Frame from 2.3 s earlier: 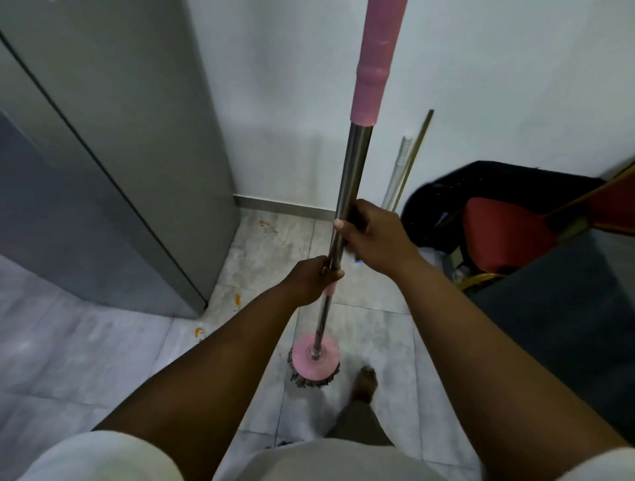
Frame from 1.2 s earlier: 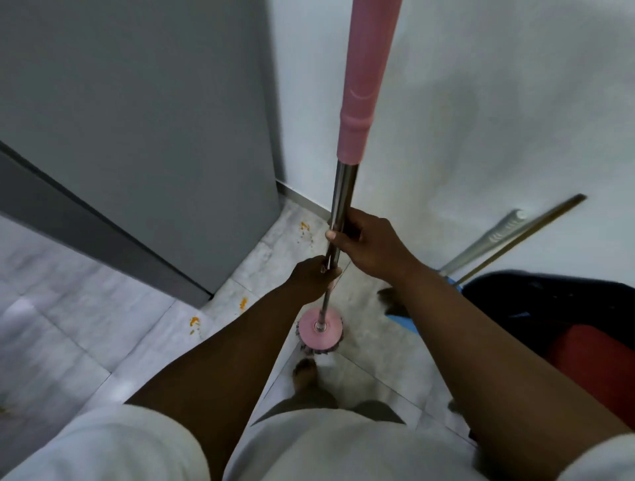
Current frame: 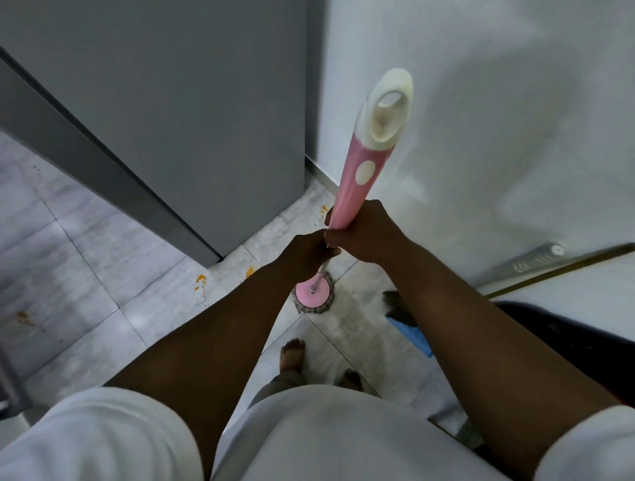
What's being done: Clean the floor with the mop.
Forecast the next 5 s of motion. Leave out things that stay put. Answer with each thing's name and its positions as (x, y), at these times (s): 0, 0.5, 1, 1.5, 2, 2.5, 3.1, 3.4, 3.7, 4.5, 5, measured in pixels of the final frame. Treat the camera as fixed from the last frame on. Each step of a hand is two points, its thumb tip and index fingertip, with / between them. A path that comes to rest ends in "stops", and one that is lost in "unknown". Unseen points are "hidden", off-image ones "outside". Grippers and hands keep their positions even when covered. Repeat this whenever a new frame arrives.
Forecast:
pink-handled spin mop: (335, 228) (324, 219) (332, 251) (345, 338) (354, 399) (359, 399) (375, 401) (379, 401) (377, 394) (358, 362) (348, 325)
right hand: (331, 236)/(336, 228) (321, 227)/(329, 222) (329, 255)/(330, 244) (347, 344)/(343, 348) (358, 410)/(353, 412) (387, 440)/(362, 443) (386, 436)/(377, 447) (391, 435)/(378, 441) (390, 419)/(372, 422) (364, 365)/(356, 376) (352, 329)/(346, 337)

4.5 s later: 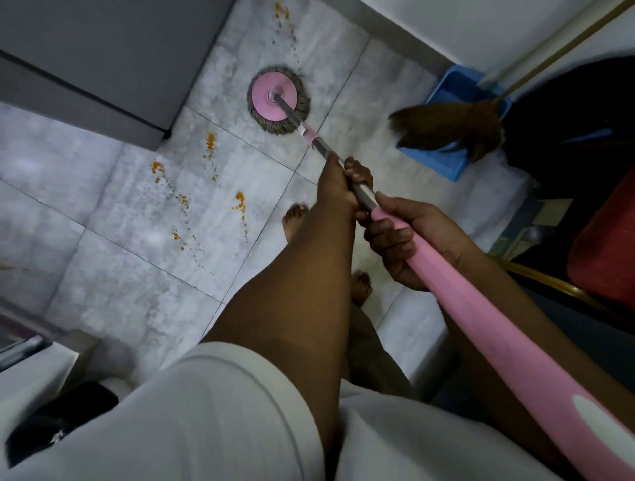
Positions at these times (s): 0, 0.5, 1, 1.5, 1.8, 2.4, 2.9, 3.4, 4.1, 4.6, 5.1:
pink-handled spin mop: (368, 200) (340, 146) (400, 245) (319, 127) (360, 140) (408, 202) (344, 49) (369, 84) (414, 238) (306, 123) (337, 218)
left hand: (344, 150)/(351, 165) (323, 105)/(329, 123) (370, 183)/(378, 204) (300, 92)/(306, 105) (339, 100)/(346, 114) (389, 151)/(394, 169) (331, 19)/(334, 31) (359, 46)/(362, 59) (405, 178)/(406, 198) (302, 83)/(301, 99) (330, 167)/(332, 189)
right hand: (377, 199)/(367, 219) (343, 143)/(336, 162) (407, 261)/(403, 275) (319, 119)/(319, 131) (366, 132)/(360, 146) (421, 204)/(413, 220) (342, 14)/(338, 32) (376, 61)/(371, 78) (419, 245)/(417, 261) (296, 123)/(299, 136) (332, 241)/(335, 254)

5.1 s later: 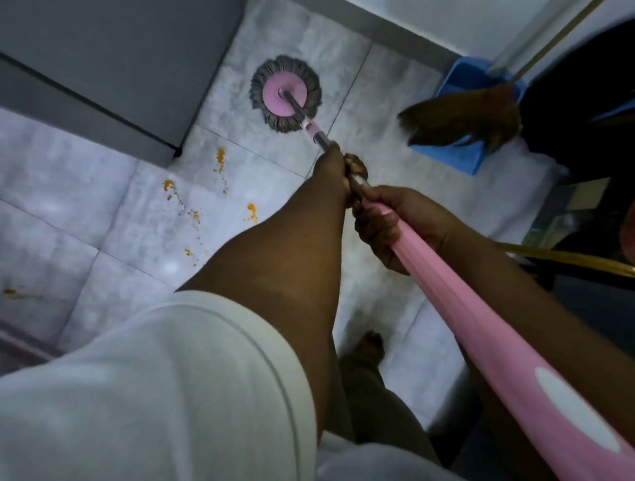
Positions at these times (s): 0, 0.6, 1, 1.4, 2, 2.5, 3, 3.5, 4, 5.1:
pink-handled spin mop: (359, 187) (393, 305) (318, 170) (311, 169) (382, 422) (280, 284) (232, 234) (307, 411) (297, 457) outside
left hand: (346, 142)/(350, 163) (369, 233)/(374, 256) (305, 125)/(308, 141) (303, 133)/(304, 151) (355, 327)/(358, 356) (266, 225)/(268, 247) (229, 189)/(229, 206) (296, 325)/(296, 355) (283, 356)/(283, 389) (269, 421)/(269, 458)
right hand: (359, 201)/(364, 216) (395, 326)/(399, 346) (310, 165)/(316, 180) (304, 187)/(315, 193) (379, 479)/outside (264, 320)/(273, 326) (210, 268)/(224, 266) (291, 473)/outside outside outside

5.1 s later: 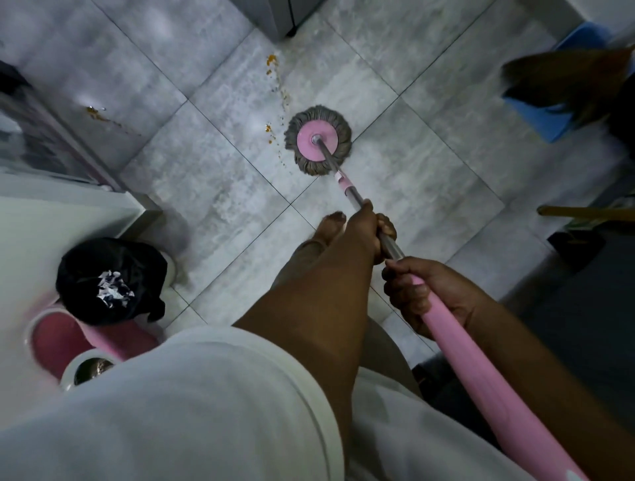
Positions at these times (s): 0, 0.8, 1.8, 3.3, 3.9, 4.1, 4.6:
pink-handled spin mop: (392, 251) (272, 73) (336, 281) (222, 177) (251, 222) (218, 140) outside
left hand: (380, 201)/(380, 219) (267, 52)/(268, 60) (329, 227)/(328, 245) (233, 148)/(229, 161) (258, 174)/(252, 191) (225, 103)/(221, 116) outside
right hand: (386, 266)/(399, 273) (252, 68)/(263, 67) (320, 301)/(332, 310) (195, 190)/(201, 192) (220, 227)/(223, 234) (181, 131)/(186, 134) outside

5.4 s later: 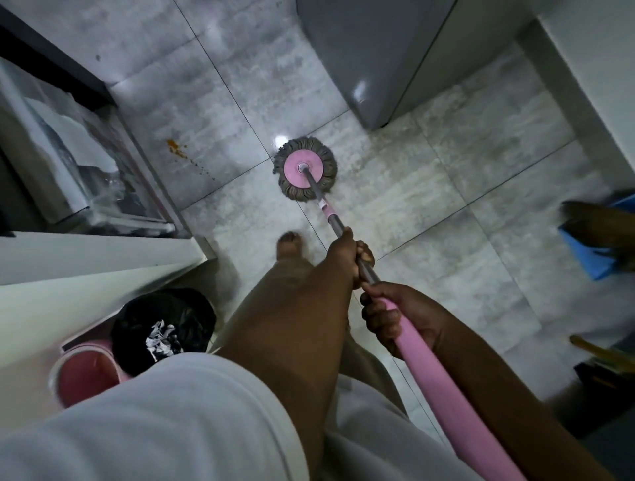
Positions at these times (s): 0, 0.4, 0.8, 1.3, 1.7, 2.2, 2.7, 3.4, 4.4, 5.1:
pink-handled spin mop: (369, 275) (307, 145) (248, 37) (282, 97) (324, 182) (273, 74) outside (317, 109) outside outside
left hand: (356, 228)/(358, 244) (299, 120)/(301, 130) (243, 26)/(246, 33) (279, 84)/(281, 92) (313, 152)/(316, 163) (267, 61)/(268, 66) outside (324, 90)/(319, 98) outside outside
right hand: (361, 290)/(375, 301) (291, 142)/(301, 148) (233, 30)/(240, 27) (270, 94)/(279, 95) (311, 183)/(321, 186) (254, 62)/(261, 65) outside (293, 88)/(301, 97) outside outside

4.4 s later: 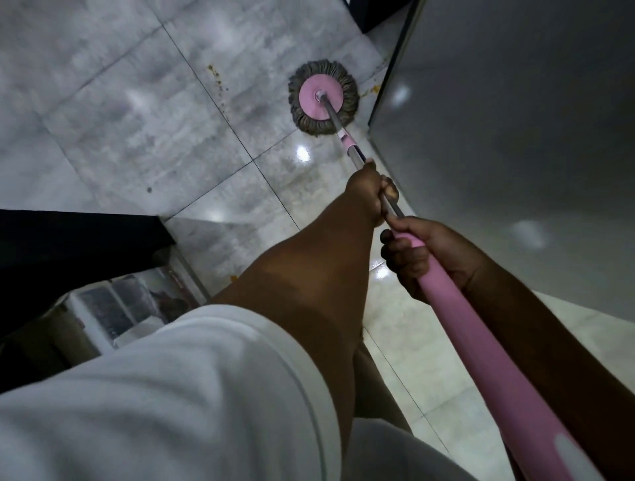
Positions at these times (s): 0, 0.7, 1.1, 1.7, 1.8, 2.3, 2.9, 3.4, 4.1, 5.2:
pink-handled spin mop: (392, 209) (419, 300) (347, 107) (317, 121) (324, 169) (290, 186) outside (244, 63) (266, 26) (331, 80)
left hand: (377, 162)/(387, 175) (398, 227)/(401, 249) (337, 72)/(339, 82) (315, 94)/(317, 104) (318, 127)/(320, 140) (277, 141)/(278, 153) outside (248, 45)/(245, 54) (265, 6)/(262, 12) (341, 62)/(334, 71)
right hand: (384, 222)/(396, 237) (411, 314)/(428, 337) (327, 88)/(336, 99) (293, 120)/(303, 134) (300, 167)/(310, 181) (254, 185)/(268, 194) outside (212, 52)/(221, 44) outside (303, 52)/(314, 51)

